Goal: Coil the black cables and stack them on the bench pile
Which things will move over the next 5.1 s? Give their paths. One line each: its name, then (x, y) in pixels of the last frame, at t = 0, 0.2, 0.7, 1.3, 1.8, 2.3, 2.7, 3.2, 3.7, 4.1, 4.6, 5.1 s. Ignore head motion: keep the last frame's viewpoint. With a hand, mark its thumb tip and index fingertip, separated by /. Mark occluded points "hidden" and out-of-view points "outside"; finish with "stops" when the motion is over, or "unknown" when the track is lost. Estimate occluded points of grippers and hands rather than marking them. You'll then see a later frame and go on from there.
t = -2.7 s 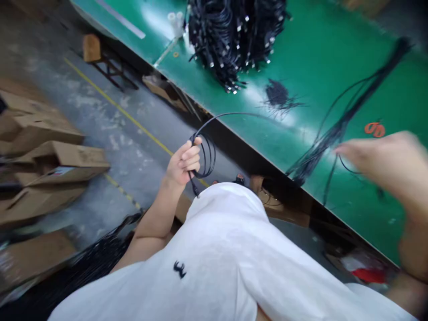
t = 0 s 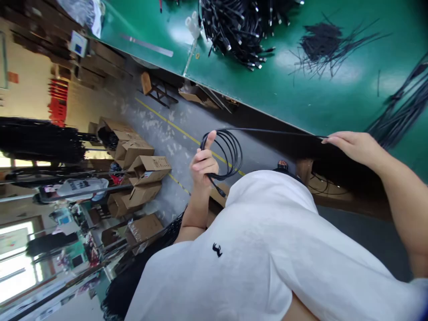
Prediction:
black USB cable: (223, 154) (211, 148) (257, 170) (226, 151) (252, 168) (247, 177) (235, 163) (233, 163) (233, 169) (242, 143) (259, 123) (274, 105)
black twist tie: hidden hidden hidden hidden hidden hidden hidden hidden hidden hidden (341, 76) (314, 114)
left hand: (200, 141)/(207, 132) (192, 138)/(196, 131) (247, 176)/(253, 182) (236, 150)/(242, 140) (258, 177)/(261, 181) (237, 176)/(238, 185) (225, 162)/(228, 170) (226, 158)/(226, 169) (227, 168)/(233, 171) (245, 144)/(242, 153) (262, 123)/(261, 135) (280, 106)/(279, 120)
right hand: (329, 139)/(325, 142) (320, 157)/(317, 161) (292, 144)/(289, 149) (293, 176)/(296, 179) (276, 179)/(277, 175) (248, 170)/(251, 166) (242, 153)/(247, 154) (237, 154)/(237, 148) (239, 159)/(233, 156) (287, 136)/(285, 138) (339, 78)/(340, 78) (312, 114)/(309, 114)

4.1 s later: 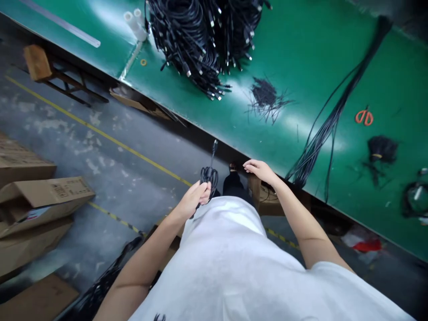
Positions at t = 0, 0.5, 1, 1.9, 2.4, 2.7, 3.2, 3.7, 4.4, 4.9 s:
black USB cable: (209, 180) (225, 159) (239, 144) (204, 162) (219, 167) (218, 169) (225, 159) (224, 128) (234, 143) (238, 119)
black twist tie: hidden (276, 119) (265, 150) (218, 168) hidden hidden hidden hidden hidden (250, 130)
left hand: (212, 183)/(209, 190) (229, 161)/(227, 171) (245, 148)/(243, 159) (215, 168)/(216, 156) (223, 168)/(226, 169) (227, 168)/(223, 170) (225, 154)/(223, 132) (230, 137)/(230, 132) (240, 133)/(238, 132) unknown
right hand: (246, 166)/(244, 167) (275, 120)/(275, 120) (265, 151)/(262, 149) (220, 168)/(220, 172) (221, 173)/(221, 171) (221, 170)/(224, 169) (224, 147)/(225, 148) (229, 132)/(229, 134) (235, 133)/(233, 135) (244, 132)/(252, 138)

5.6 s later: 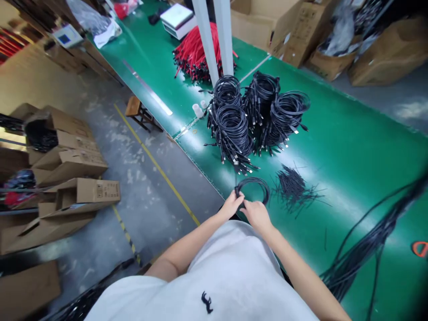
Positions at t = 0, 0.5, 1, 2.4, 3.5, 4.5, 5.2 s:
black USB cable: (253, 193) (208, 174) (223, 173) (212, 181) (218, 160) (255, 173) (277, 134)
stack of coiled black cables: (232, 134) (232, 134) (232, 134) (232, 134) (251, 146) (248, 151) (269, 138)
stack of coiled black cables: (285, 119) (285, 119) (293, 121) (294, 82) stops
left hand: (244, 197)/(241, 194) (205, 173)/(204, 171) (222, 166)/(221, 163) (209, 177)/(208, 172) (215, 153)/(216, 146) (252, 167)/(250, 167) (278, 121)/(277, 125)
right hand: (240, 209)/(240, 206) (280, 154)/(280, 156) (287, 149)/(291, 149) (284, 136)/(284, 136) (263, 161)/(267, 160) (259, 155)/(256, 158) unknown

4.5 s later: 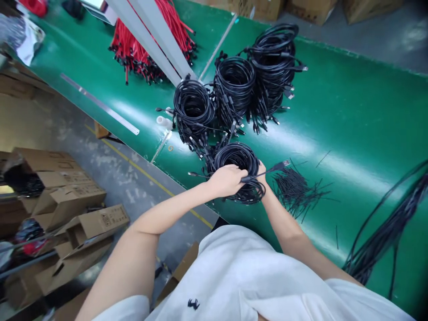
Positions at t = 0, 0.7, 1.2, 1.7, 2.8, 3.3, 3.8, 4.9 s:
black USB cable: (249, 188) (267, 138) (241, 146) (218, 172) (231, 155) (289, 93) (279, 105) (270, 113)
stack of coiled black cables: (234, 167) (255, 147) (274, 130) (264, 141) (278, 121) (272, 135) stops
left hand: (244, 182)/(242, 181) (260, 132)/(260, 133) (231, 140)/(231, 142) (214, 169)/(212, 165) (246, 158)/(243, 150) (292, 99)/(290, 101) (266, 118)/(269, 105) (277, 129)/(280, 122)

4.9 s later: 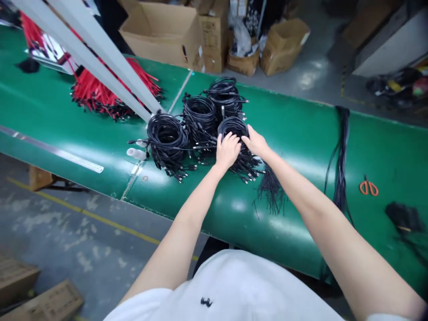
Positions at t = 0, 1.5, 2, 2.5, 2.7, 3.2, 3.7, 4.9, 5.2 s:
black USB cable: hidden (403, 297) (300, 278) (246, 303) outside outside outside outside outside
left hand: (241, 143)/(242, 137) outside (239, 294)/(236, 296) outside outside outside outside outside outside
right hand: (241, 137)/(246, 125) outside (415, 248)/(369, 236) (315, 258)/(316, 247) (259, 312)/(252, 289) outside (292, 255)/(288, 250) unknown

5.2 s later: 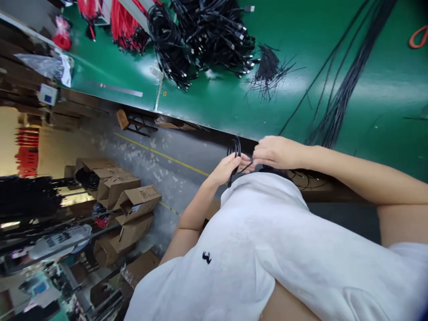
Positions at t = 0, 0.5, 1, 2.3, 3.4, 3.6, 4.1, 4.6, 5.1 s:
black USB cable: (235, 157) (205, 161) (246, 164) (233, 167) (235, 162) (223, 165) (226, 155) (199, 164) (229, 172)
left hand: (241, 154)/(245, 158) (184, 148)/(192, 141) (235, 160)/(242, 169) (220, 155)/(231, 152) (218, 155)/(225, 155) (205, 156)/(212, 148) (204, 150)/(208, 152) (205, 158)/(210, 152) (230, 183)/(237, 185)
right hand: (250, 169)/(257, 168) (303, 122)/(312, 128) (266, 134)/(271, 139) (273, 125)/(275, 132) (273, 133)/(277, 140) (288, 140)/(294, 142) (283, 116)/(282, 124) unknown

